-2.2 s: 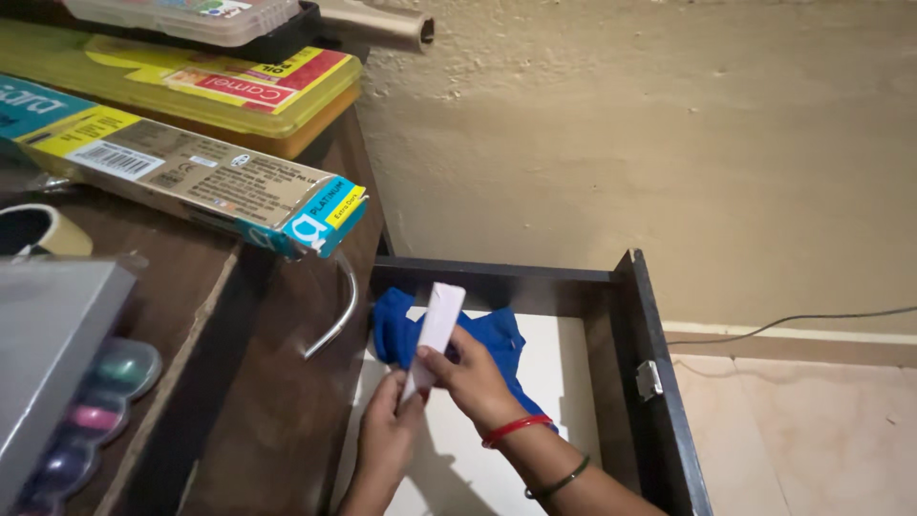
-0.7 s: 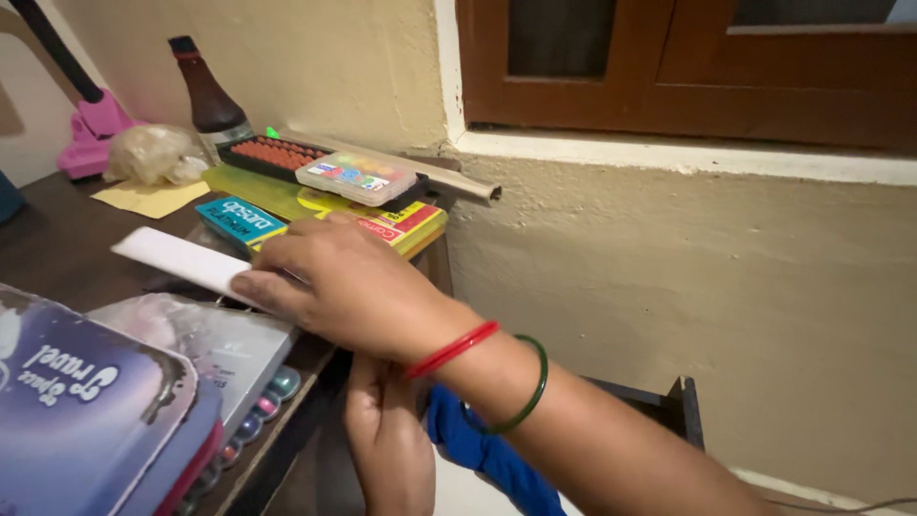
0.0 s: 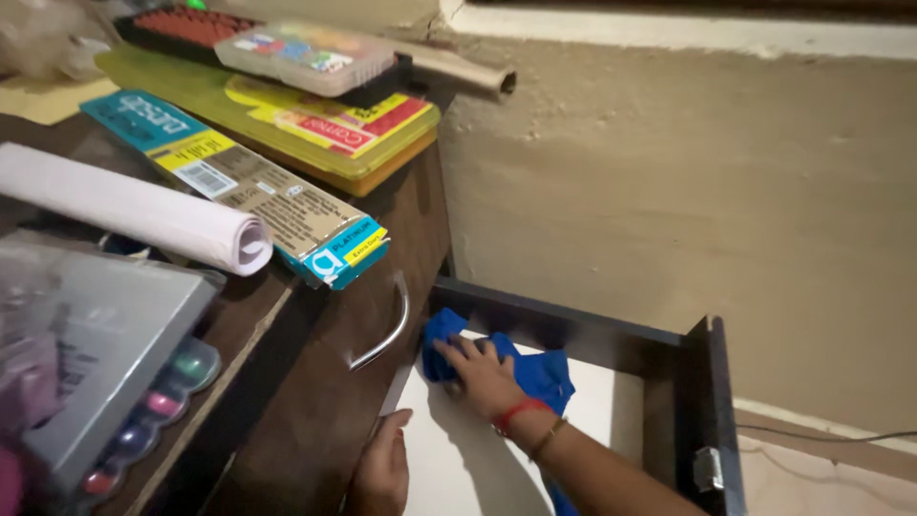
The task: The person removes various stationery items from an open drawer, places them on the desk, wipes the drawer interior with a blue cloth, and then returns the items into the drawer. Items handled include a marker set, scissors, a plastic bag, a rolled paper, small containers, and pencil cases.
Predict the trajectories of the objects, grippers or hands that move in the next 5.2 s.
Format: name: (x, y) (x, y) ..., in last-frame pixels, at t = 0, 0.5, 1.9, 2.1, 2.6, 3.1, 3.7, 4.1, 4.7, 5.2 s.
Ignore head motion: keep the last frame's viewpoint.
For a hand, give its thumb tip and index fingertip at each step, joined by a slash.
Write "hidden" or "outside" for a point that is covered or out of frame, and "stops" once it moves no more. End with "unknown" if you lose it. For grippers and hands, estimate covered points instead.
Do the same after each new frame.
blue cloth: (513, 373) (506, 407) (568, 415) (525, 381) (504, 405) (502, 392) (521, 387) (601, 416) (595, 431) (550, 498)
left hand: (397, 431)/(406, 410) (396, 427)/(401, 402) (392, 438)/(391, 401) (394, 437)/(393, 401) (394, 426)/(393, 391) (393, 418)/(391, 382) (394, 420)/(391, 384) (395, 428)/(392, 393) (408, 437)/(404, 403) (418, 436)/(415, 402)
right hand: (455, 389)/(441, 344) (431, 419)/(411, 385) (548, 515)/outside (491, 409)/(464, 410) (412, 452)/(402, 441) (417, 378)/(412, 361) (455, 370)/(453, 354) (564, 408)/(578, 401) (593, 482)/(586, 394) outside/(571, 487)

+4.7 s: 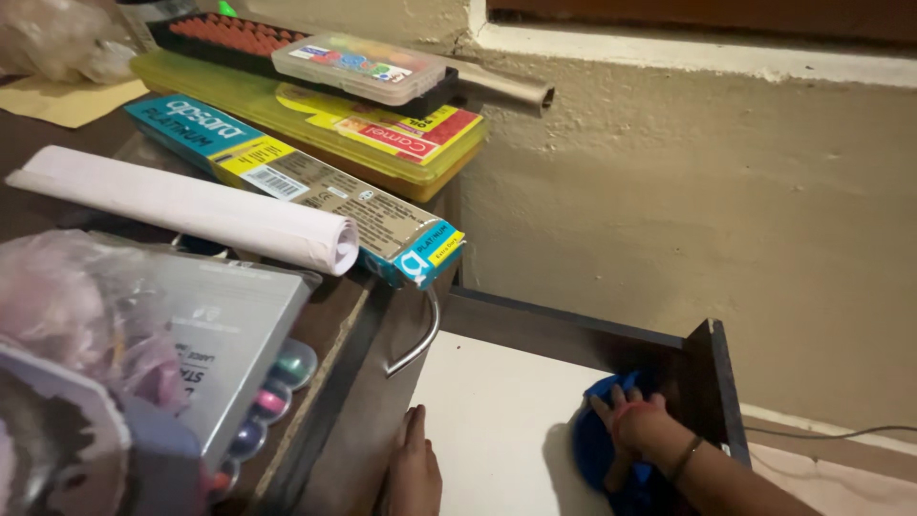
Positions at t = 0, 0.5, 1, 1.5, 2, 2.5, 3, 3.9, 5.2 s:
blue cloth: (609, 430) (564, 499) (484, 493) (463, 442) (535, 475) outside outside (486, 498) (595, 340)
left hand: (424, 444)/(418, 410) (439, 442)/(433, 407) (432, 439)/(429, 407) (423, 439)/(421, 409) (422, 444)/(422, 418) (424, 472)/(422, 413) (411, 457)/(416, 428) (445, 435)/(446, 416) (473, 349)/(471, 299)
right hand: (613, 480)/(597, 394) outside/(584, 487) (487, 476)/(515, 464) outside/(440, 452) outside (440, 497)/(409, 475) outside outside (568, 356)/(558, 312)

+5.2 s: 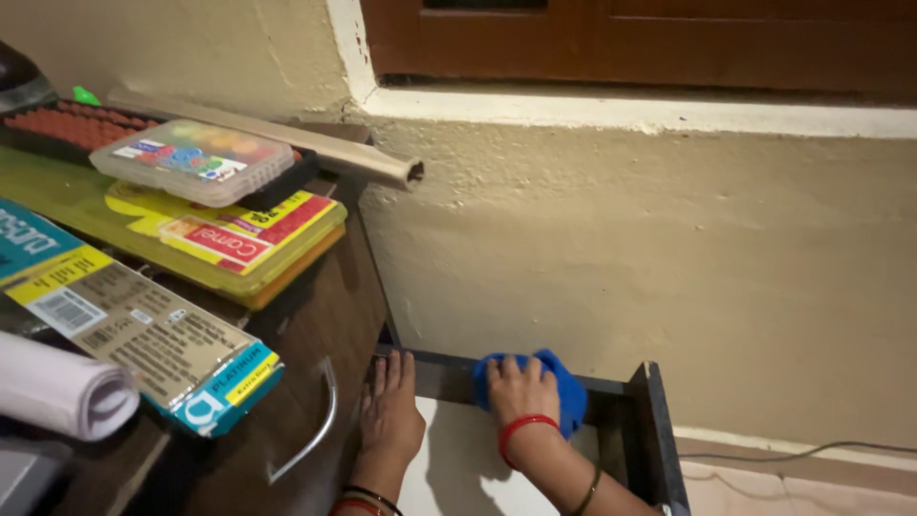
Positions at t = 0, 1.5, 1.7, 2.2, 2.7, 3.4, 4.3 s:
blue cloth: (533, 387) (584, 457) (592, 485) (589, 503) outside (590, 486) (588, 422)
left hand: (407, 406)/(404, 352) (499, 425)/(510, 376) (499, 423)/(508, 377) (520, 449)/(525, 408) outside/(531, 493) outside/(493, 478) (472, 510)/(475, 466)
right hand: (505, 407)/(494, 360) (586, 448)/(606, 424) (583, 488)/(603, 461) (591, 498)/(612, 464) outside (601, 431)/(613, 428) (606, 395)/(619, 369)

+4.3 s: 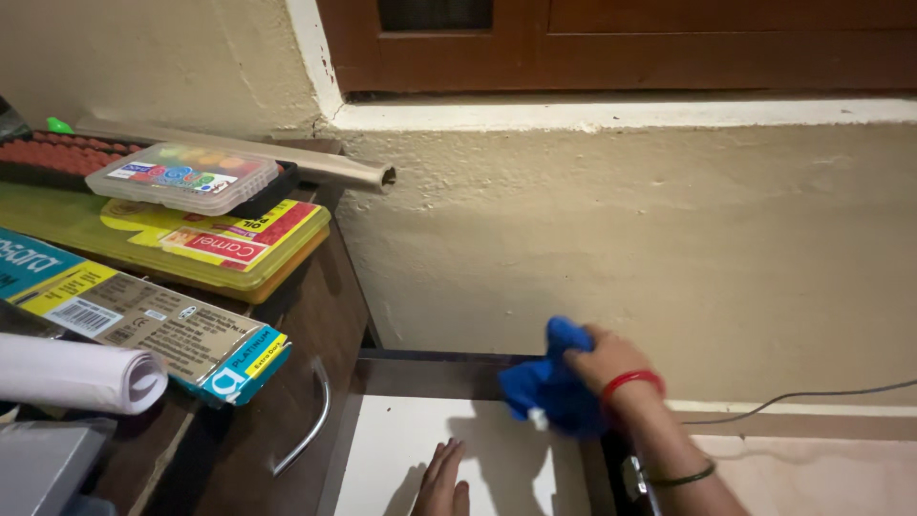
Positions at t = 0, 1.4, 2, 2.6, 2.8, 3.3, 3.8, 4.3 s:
blue cloth: (556, 383) (389, 359) (394, 425) (394, 509) (431, 472) (393, 460) (441, 415) (410, 447)
left hand: (459, 484)/(458, 443) (374, 491)/(366, 459) (359, 501)/(347, 465) (347, 514)/(329, 475) outside/(335, 482) (377, 499)/(369, 474) (380, 495)/(377, 476) (382, 488)/(381, 475)
right hand: (569, 356)/(579, 333) (354, 395)/(352, 378) (373, 449)/(378, 397) outside outside (376, 496)/(360, 475) (438, 451)/(429, 409) (414, 478)/(418, 425)

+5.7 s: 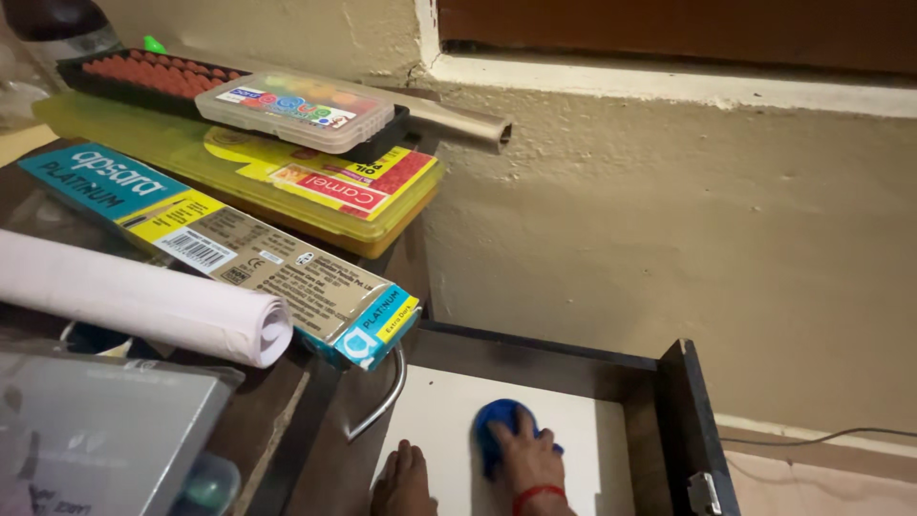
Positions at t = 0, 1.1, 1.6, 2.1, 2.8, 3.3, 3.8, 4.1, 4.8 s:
blue cloth: (504, 434) (526, 452) outside outside (595, 448) (583, 418) (585, 412) (678, 388) (757, 468)
left hand: (432, 505)/(415, 450) (441, 491)/(430, 442) (441, 490)/(433, 442) outside/(471, 449) (504, 503)/(474, 449) (502, 507)/(475, 455) (501, 466)/(486, 430) (530, 450)/(515, 418) (664, 431)/(653, 395)
right hand: (499, 479)/(485, 432) (535, 490)/(516, 443) outside outside (598, 466)/(604, 417) (586, 437)/(594, 400) (586, 408)/(593, 368) (692, 386)/(695, 334) (750, 420)/(767, 397)

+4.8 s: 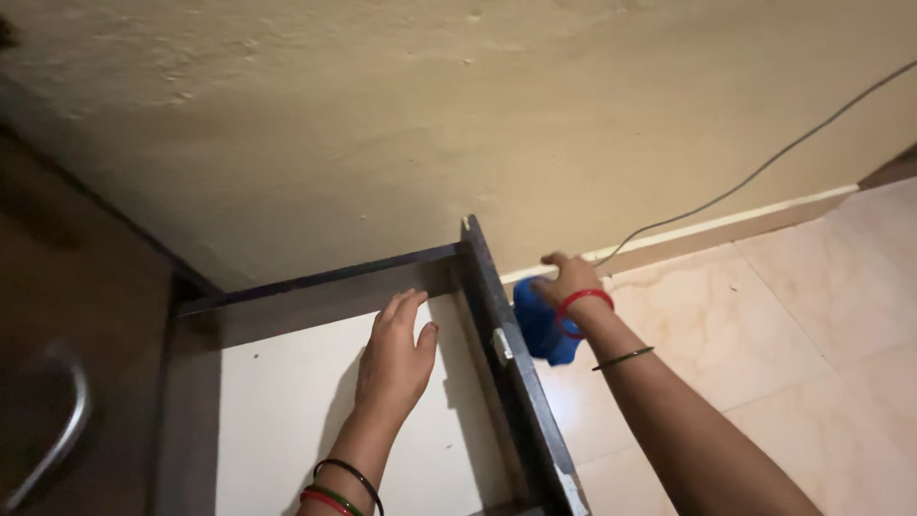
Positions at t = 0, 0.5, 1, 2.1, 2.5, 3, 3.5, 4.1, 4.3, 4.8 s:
blue cloth: (545, 321) hidden hidden hidden hidden hidden hidden hidden hidden (569, 502)
left hand: (432, 325)/(421, 293) (186, 336)/(173, 294) outside outside unknown
right hand: (531, 281)/(544, 256) (206, 234)/(198, 223) outside unknown

